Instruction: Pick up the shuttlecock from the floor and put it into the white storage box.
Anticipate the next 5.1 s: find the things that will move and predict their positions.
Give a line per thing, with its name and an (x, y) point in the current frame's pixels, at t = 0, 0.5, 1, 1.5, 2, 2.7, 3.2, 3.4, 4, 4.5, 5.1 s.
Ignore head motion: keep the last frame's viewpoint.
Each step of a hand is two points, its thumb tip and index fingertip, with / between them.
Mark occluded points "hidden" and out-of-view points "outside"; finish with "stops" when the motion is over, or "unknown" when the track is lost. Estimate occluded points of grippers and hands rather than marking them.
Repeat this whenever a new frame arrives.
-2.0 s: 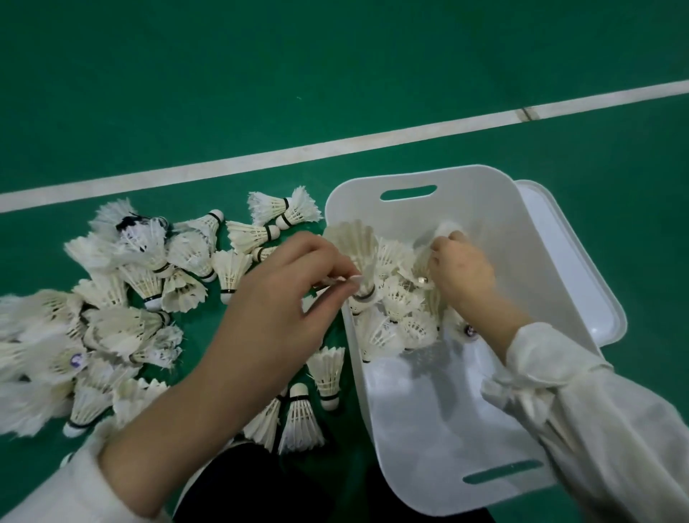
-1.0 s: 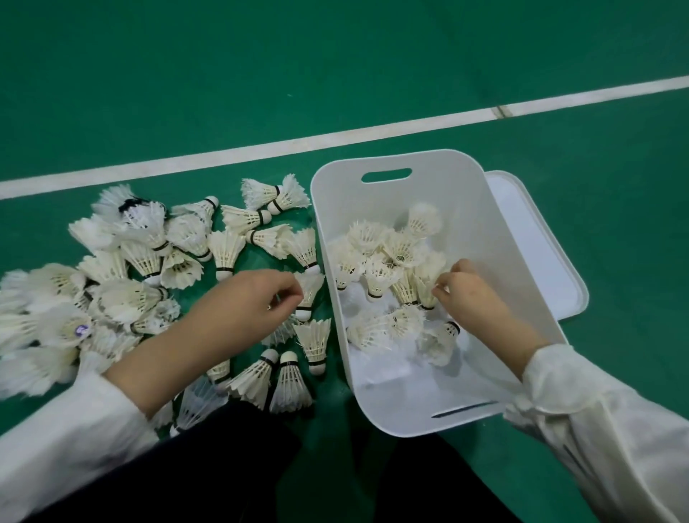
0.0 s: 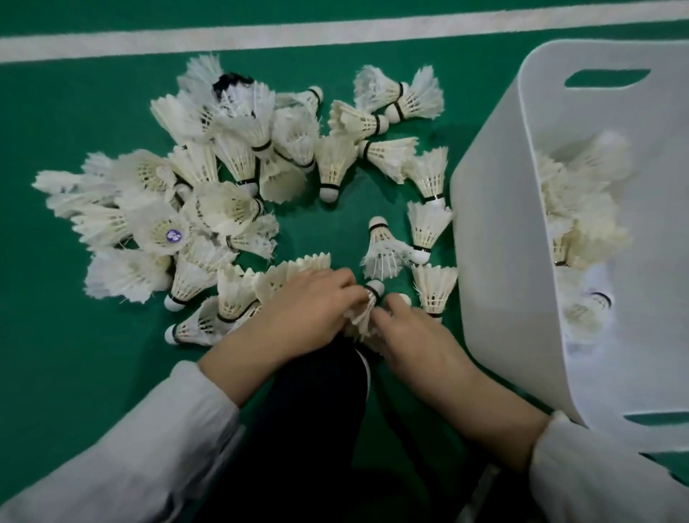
white feather shuttlecock: (363, 307) (291, 207) (325, 217) (331, 234) (311, 197) (439, 147) (469, 207) (482, 213) (591, 161) (586, 244) (549, 257)
white feather shuttlecock: (392, 315) (357, 278) (360, 252) (363, 264) (356, 229) (626, 161) (498, 236) (509, 238) (506, 251) stops
white feather shuttlecock: (312, 265) (312, 265) (312, 265) (312, 289) (302, 247) (644, 255) (687, 326) outside hidden (644, 252) outside
left hand: (351, 308)/(365, 295) (255, 217)/(276, 218) (323, 262)/(319, 212) (329, 271)/(327, 234) (305, 227)/(308, 192) (430, 201)/(411, 164) (476, 251)/(437, 233) (493, 253)/(452, 238) (570, 232)/(587, 114) (461, 265)/(426, 250) (486, 270)/(446, 261)
right hand: (384, 328)/(373, 307) (372, 273)/(362, 265) (356, 266)/(369, 266) (351, 273)/(366, 283) (360, 239)/(352, 230) (653, 157)/(675, 164) (525, 248)/(506, 247) (533, 251)/(509, 227) (587, 186)/(604, 185) (584, 254)/(590, 257) (541, 282)/(536, 257)

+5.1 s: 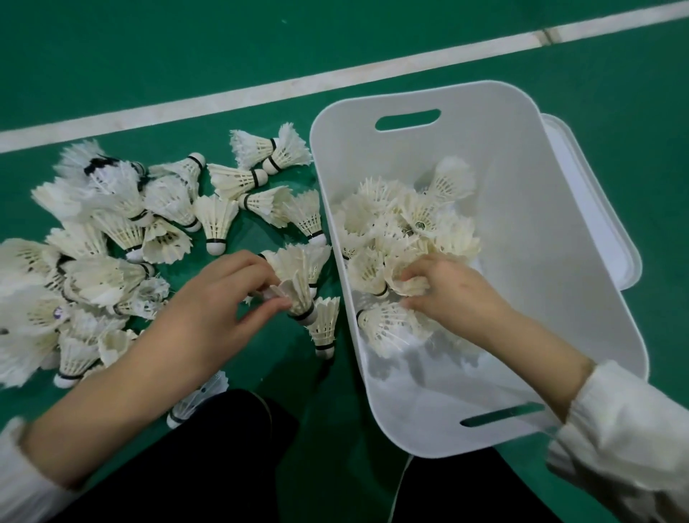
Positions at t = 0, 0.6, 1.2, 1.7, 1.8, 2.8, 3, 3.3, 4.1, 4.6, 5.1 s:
white feather shuttlecock: (291, 280) (322, 201) (481, 255) hidden hidden hidden hidden hidden hidden (397, 296) hidden
white feather shuttlecock: (323, 326) (323, 326) (322, 323) (262, 316) (236, 307) (158, 277) (161, 278) (159, 276) (150, 275) (158, 142) (481, 276)
white feather shuttlecock: (105, 280) (105, 280) (105, 280) (105, 280) (105, 280) (107, 269) (57, 259) outside outside (139, 141) (294, 198)
shuttlecock with purple sticker: (39, 311) (39, 311) (39, 311) (39, 311) (39, 311) (39, 311) (39, 311) (39, 311) (18, 304) (211, 213) (326, 280)
left hand: (298, 300)/(278, 296) (258, 226)/(242, 167) (313, 318)/(304, 317) (268, 305)/(262, 307) (243, 303)/(239, 305) (112, 277)/(121, 287) (35, 266)/(45, 271) outside outside (164, 179)/(160, 207) (308, 245)/(288, 264)
right hand: (400, 296)/(398, 273) (340, 207)/(334, 207) (484, 266)/(481, 274) (321, 256)/(299, 244) (257, 290)/(227, 272) (190, 288)/(185, 288) (195, 290)/(189, 288) (196, 286)/(193, 286) (197, 281)/(196, 287) (314, 171)/(328, 187) (483, 292)/(475, 296)

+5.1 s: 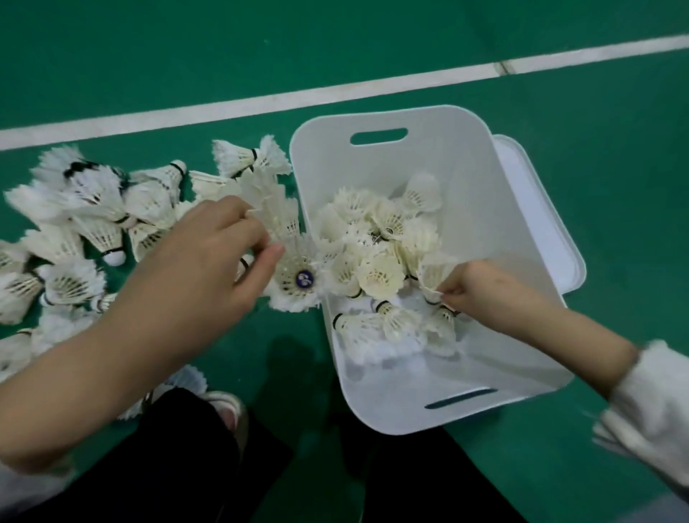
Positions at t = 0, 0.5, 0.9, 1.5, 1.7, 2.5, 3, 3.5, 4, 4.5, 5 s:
white feather shuttlecock: hidden hidden hidden (457, 299) (447, 259) (451, 266) stops
white feather shuttlecock: (436, 275) (424, 290) (414, 295) (414, 295) (414, 295) (414, 295) (417, 311) (414, 310) (405, 282) (405, 288) hidden
white feather shuttlecock: (267, 203) (277, 211) (272, 212) (269, 213) (268, 214) (260, 208) (260, 211) (255, 212) (260, 210) (257, 207) (198, 182)
shuttlecock with purple sticker: (296, 277) (296, 289) (297, 288) (291, 287) (297, 289) (289, 284) (293, 285) (292, 289) (294, 288) (292, 285) (254, 242)
left hand: (279, 244)/(261, 262) (292, 254)/(268, 270) (289, 253)/(267, 272) (282, 254)/(261, 272) (288, 257)/(265, 276) (276, 252)/(256, 270) (279, 254)/(260, 274) (280, 257)/(260, 276) (280, 259)/(260, 277) (279, 255)/(260, 275) (240, 202)/(227, 228)
right hand: (443, 293)/(436, 297) (419, 299)/(406, 281) (449, 282)/(436, 272) (468, 282)/(470, 287) (459, 269)/(460, 273) (436, 287)/(429, 260) (440, 303)/(436, 300) (443, 305)/(441, 313) (429, 292)/(421, 275) (433, 283)/(422, 267) (249, 301)/(257, 260)

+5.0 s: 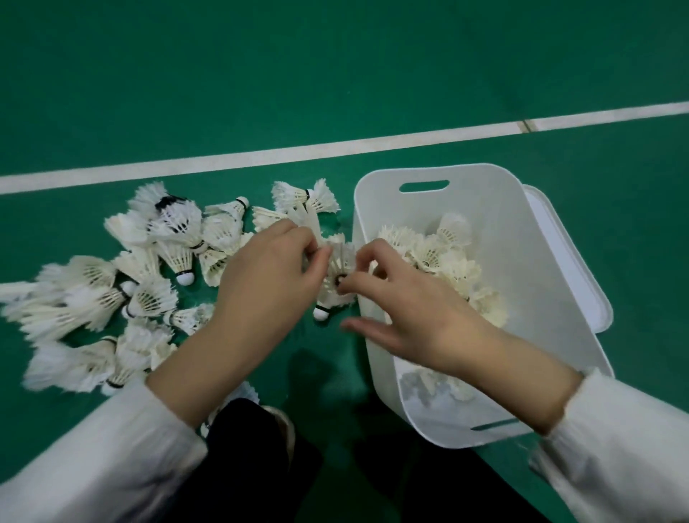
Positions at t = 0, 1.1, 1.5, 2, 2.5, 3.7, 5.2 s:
white feather shuttlecock: (301, 223) (344, 265) (359, 259) (475, 269) (467, 333) hidden hidden
shuttlecock with purple sticker: (338, 272) (392, 326) (402, 336) stops
white feather shuttlecock: hidden hidden hidden hidden hidden (184, 393) (240, 319)
white feather shuttlecock: hidden hidden hidden hidden hidden (150, 370) (139, 353)
left hand: (332, 240)/(316, 259) (343, 290)/(343, 287) (358, 288)/(356, 283) (446, 289)/(446, 273) (336, 305)/(337, 307) (169, 369)/(173, 360) (150, 301)/(146, 270)
right hand: (337, 320)/(341, 286) (402, 331)/(401, 332) (403, 326)/(393, 296) (476, 297)/(478, 293) (479, 351)/(482, 361) (197, 394)/(213, 376) (234, 335)/(243, 334)

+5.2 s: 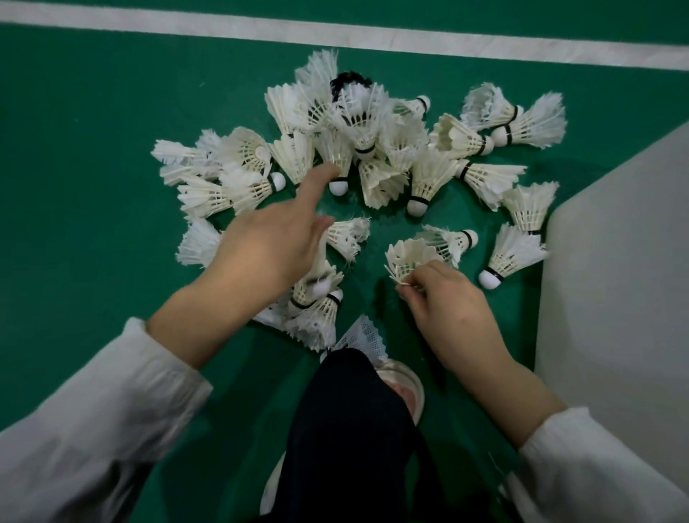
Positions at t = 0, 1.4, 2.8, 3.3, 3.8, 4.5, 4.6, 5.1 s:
white feather shuttlecock: (411, 262) outside (659, 453) stops
white feather shuttlecock: (315, 275) outside outside outside outside stops
white feather shuttlecock: hidden (585, 439) outside outside outside (671, 388) (662, 384) hidden
left hand: (330, 212)/(333, 169) outside outside outside outside outside outside/(686, 318) (421, 299)/(416, 289)
right hand: (401, 280)/(406, 280) outside outside outside outside outside outside outside/(650, 338)

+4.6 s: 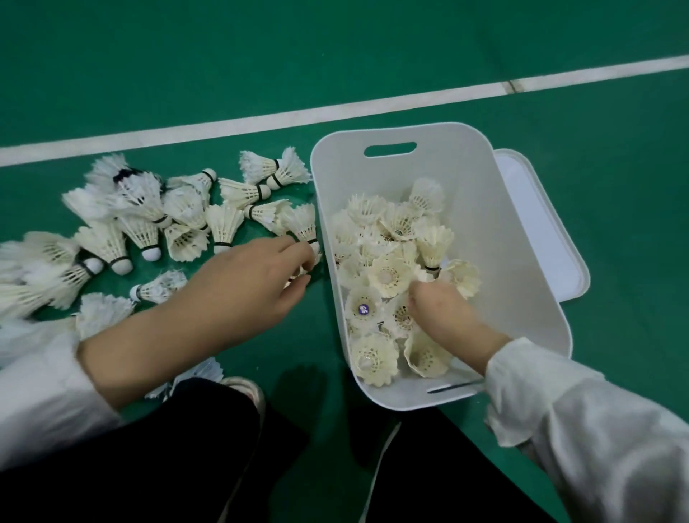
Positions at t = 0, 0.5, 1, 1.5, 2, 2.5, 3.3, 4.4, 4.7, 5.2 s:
frayed white shuttlecock: hidden (226, 277) (223, 274) (221, 263) (221, 272) (221, 271) (367, 167) (466, 341) (467, 327) (467, 327)
bluish-white shuttlecock: (199, 373) (199, 373) (199, 373) (189, 330) (122, 260) (116, 234) hidden (337, 257) (346, 237) (362, 205)
ragged white shuttlecock: (160, 287) (160, 287) (160, 287) (160, 287) (160, 287) (167, 275) (241, 237) (358, 235) (379, 214) (447, 232)
left hand: (310, 272)/(313, 265) (181, 314)/(185, 309) (166, 381)/(180, 352) (175, 345)/(165, 348) (125, 282)/(145, 258) (158, 266)/(132, 263) (216, 207)/(184, 244) (350, 212)/(316, 232) (373, 183)/(350, 200) (353, 203)/(376, 173)
right hand: (421, 297)/(418, 305) (287, 289)/(288, 284) (228, 289)/(217, 285) (232, 282)/(230, 268) (226, 285)/(230, 286) (225, 284)/(235, 288) (362, 175)/(373, 185) (472, 366)/(454, 339) (407, 199)/(395, 214) (449, 224)/(454, 222)

